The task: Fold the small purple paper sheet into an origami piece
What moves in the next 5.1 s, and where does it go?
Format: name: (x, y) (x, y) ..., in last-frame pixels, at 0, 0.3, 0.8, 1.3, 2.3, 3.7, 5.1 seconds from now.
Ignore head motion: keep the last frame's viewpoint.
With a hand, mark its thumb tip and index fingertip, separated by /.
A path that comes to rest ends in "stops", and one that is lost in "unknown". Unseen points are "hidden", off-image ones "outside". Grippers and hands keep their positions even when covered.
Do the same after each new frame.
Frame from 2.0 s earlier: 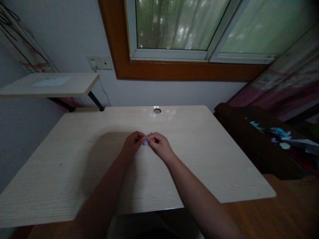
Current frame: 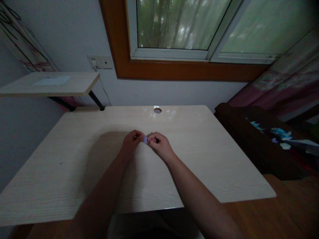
right hand: (149, 140)/(148, 142) (149, 140)/(148, 142) (149, 139)/(149, 141) (150, 140)/(148, 141) (151, 137)/(149, 139) (154, 135)/(153, 138) (151, 139)/(149, 140)

